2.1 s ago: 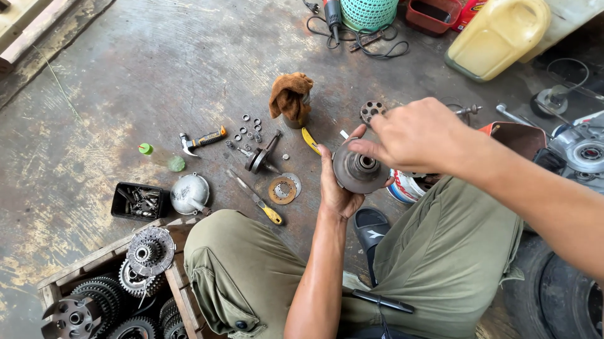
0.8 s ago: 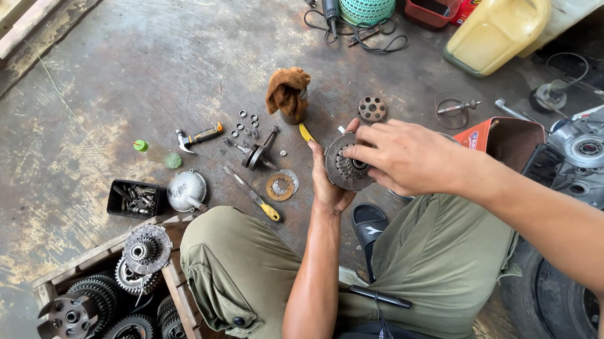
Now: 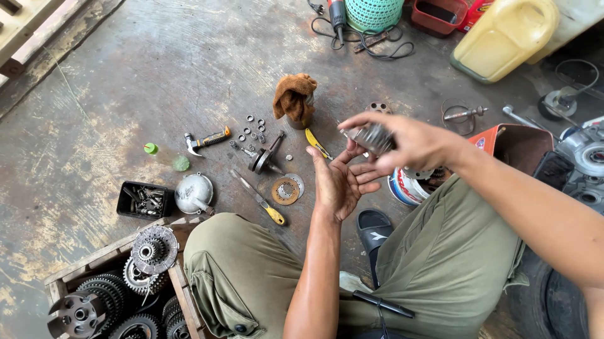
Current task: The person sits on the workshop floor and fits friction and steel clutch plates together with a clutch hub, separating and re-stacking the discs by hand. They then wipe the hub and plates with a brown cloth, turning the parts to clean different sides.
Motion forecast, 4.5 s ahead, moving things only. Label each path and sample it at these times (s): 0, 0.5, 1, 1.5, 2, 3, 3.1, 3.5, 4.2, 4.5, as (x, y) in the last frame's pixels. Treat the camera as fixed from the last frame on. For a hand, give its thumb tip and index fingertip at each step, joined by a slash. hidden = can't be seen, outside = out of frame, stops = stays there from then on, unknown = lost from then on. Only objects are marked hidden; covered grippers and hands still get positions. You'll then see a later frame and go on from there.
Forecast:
round metal clutch hub: (371, 138) (386, 136) (333, 148) (166, 191) (203, 193) (212, 195) (211, 198) (216, 198) (208, 193) (218, 192)
brown cloth: (293, 96) (293, 96) (293, 96) (293, 96) (293, 96) (293, 96) (293, 96) (293, 96) (293, 96) (263, 110)
left hand: (307, 149)/(364, 150) (338, 148)/(337, 123) (318, 151)/(303, 122) (138, 201)/(120, 175) (164, 200)/(186, 178) (165, 207)/(201, 174) (161, 214)/(202, 176) (169, 207)/(203, 166) (163, 206)/(191, 166) (168, 204)/(204, 161)
right hand: (379, 173)/(340, 131) (418, 118)/(355, 118) (358, 134)/(315, 135) (151, 163)/(159, 182) (196, 177)/(191, 179) (200, 187)/(196, 174) (204, 190)/(194, 175) (204, 186)/(193, 164) (264, 64)/(260, 56) (268, 117)/(262, 101)

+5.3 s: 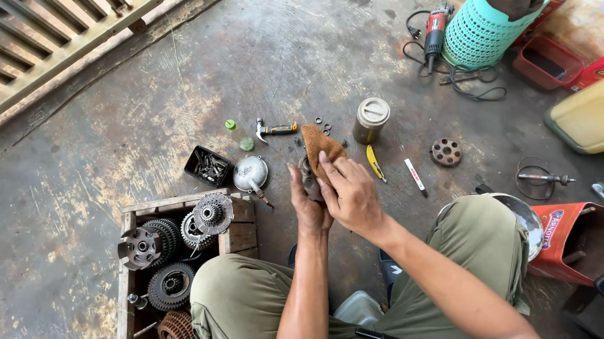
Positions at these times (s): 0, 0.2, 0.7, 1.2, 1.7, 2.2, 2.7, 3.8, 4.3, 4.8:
round metal clutch hub: (313, 179) (313, 183) (327, 186) (328, 187) (330, 187) (327, 187) (327, 191) (326, 190) (323, 189) (327, 194)
brown cloth: (322, 151) (320, 155) (360, 164) (358, 167) (352, 173) (341, 166) (343, 171) (347, 169) (339, 175) (354, 179)
left hand: (284, 171)/(311, 151) (288, 172)/(316, 152) (292, 171)/(325, 157) (292, 175)/(324, 157) (296, 175)/(326, 158) (291, 175)/(325, 159) (291, 177)/(326, 160) (292, 184)/(317, 163) (288, 186)/(316, 158) (288, 188)/(316, 167)
right hand: (323, 175)/(317, 154) (319, 175)/(313, 158) (382, 136)/(363, 140) (348, 165)/(352, 158) (336, 176)/(340, 170) (339, 177)/(329, 168) (340, 178)/(331, 174) (344, 178)/(339, 167) (334, 184)/(326, 177) (347, 178)/(346, 169)

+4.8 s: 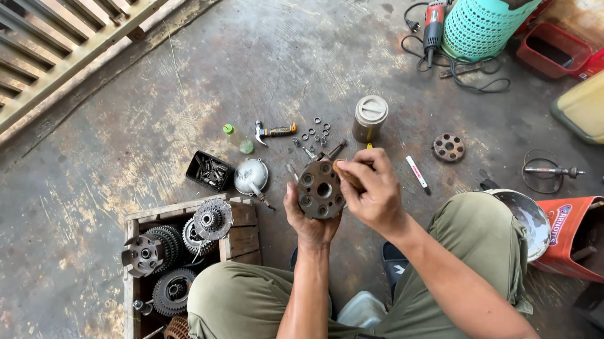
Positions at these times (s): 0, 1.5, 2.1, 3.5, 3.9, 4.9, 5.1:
round metal clutch hub: (323, 190) (315, 183) (317, 186) (320, 179) (328, 187) (323, 185) (311, 187)
brown cloth: (346, 174) (319, 181) hidden (313, 201) (366, 180) (344, 178) (323, 177)
left hand: (283, 186)/(312, 163) (292, 175)/(317, 154) (290, 179)/(315, 159) (294, 174)/(323, 156) (288, 175)/(325, 154) (291, 180)/(313, 155) (281, 178)/(304, 154)
right hand: (341, 173)/(338, 165) (316, 189)/(315, 184) (319, 188)/(312, 186) (312, 195)/(305, 191) (374, 147)/(375, 144) (328, 168)/(336, 164) (317, 192)/(308, 175)

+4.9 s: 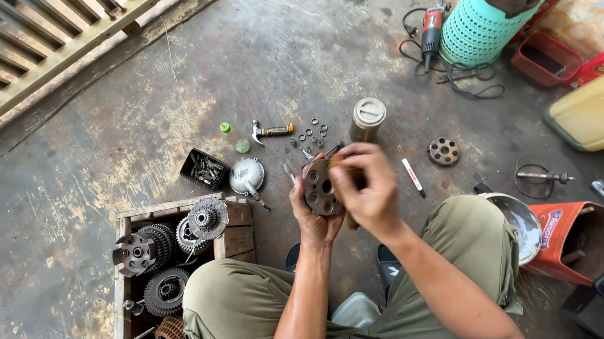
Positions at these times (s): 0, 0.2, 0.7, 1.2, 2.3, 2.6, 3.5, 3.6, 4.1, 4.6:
round metal clutch hub: (326, 186) (313, 188) (318, 190) (311, 191) (323, 192) (321, 190) (305, 189) (307, 191) stops
brown cloth: (349, 179) (327, 178) (323, 170) (316, 171) (360, 197) (368, 191) (329, 183) (330, 183) (343, 204) (344, 196)
left hand: (294, 181)/(316, 157) (284, 179)/(307, 155) (295, 181)/(313, 168) (286, 180)/(312, 156) (287, 186)/(316, 159) (283, 185)/(314, 159) (269, 189)/(291, 159) (273, 189)/(296, 160) (269, 195)/(292, 161) (275, 197)/(296, 160)
right hand: (333, 169)/(341, 165) (321, 193)/(312, 175) (327, 183)/(315, 167) (318, 185)/(309, 167) (360, 170)/(350, 160) (366, 171)/(355, 161) (327, 192)/(317, 184) (330, 191)/(323, 189) (330, 188)/(330, 175) (331, 181)/(337, 170)

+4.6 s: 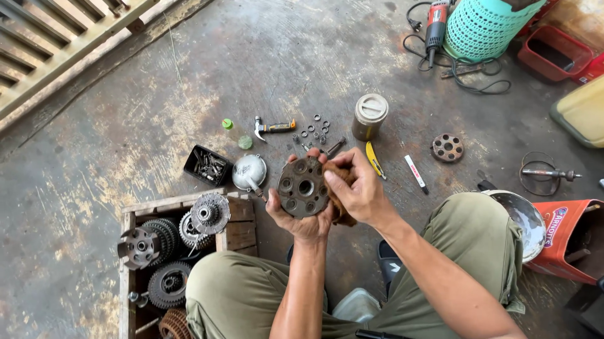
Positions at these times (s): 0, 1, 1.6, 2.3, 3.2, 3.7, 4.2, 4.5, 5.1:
round metal clutch hub: (305, 187) (314, 186) (320, 184) (324, 176) (322, 177) (322, 178) (319, 176) (316, 178) (329, 177)
brown cloth: (340, 190) (358, 187) (357, 189) (356, 184) (344, 173) (346, 174) (347, 187) (362, 190) (348, 161)
left hand: (270, 193)/(291, 155) (272, 188)/(305, 153) (280, 183)/(314, 155) (308, 170)/(322, 166) (318, 172)/(322, 164) (315, 174)/(322, 168) (315, 174)/(317, 167) (306, 175)/(312, 169) (332, 176)/(341, 169)
right hand: (327, 175)/(333, 164) (351, 165)/(362, 156) (346, 169)/(341, 159) (342, 168)/(339, 159) (343, 169)/(337, 163) (349, 170)/(342, 166) (344, 164)/(338, 159) (372, 158)/(366, 153) (346, 164)/(338, 157)

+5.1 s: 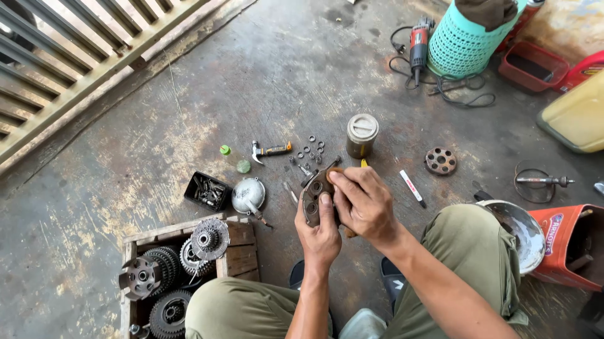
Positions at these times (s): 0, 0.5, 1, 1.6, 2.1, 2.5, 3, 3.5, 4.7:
brown cloth: (337, 179) (345, 206) (341, 192) (339, 216) (348, 208) (357, 196) (327, 200) (318, 207) (329, 249)
left hand: (322, 194)/(331, 186) (310, 194)/(317, 186) (289, 196)/(317, 180) (307, 194)/(320, 176) (296, 194)/(317, 182) (279, 198)/(308, 176) (278, 194)/(303, 163) (279, 192)/(309, 161) (304, 187)/(322, 164)
right hand: (335, 182)/(327, 176) (347, 177)/(337, 173) (342, 187)/(335, 180) (339, 187)/(330, 185) (354, 176)/(343, 173) (362, 170)/(353, 166) (332, 208)/(321, 201) (322, 214)/(311, 209) (314, 207)/(302, 203)

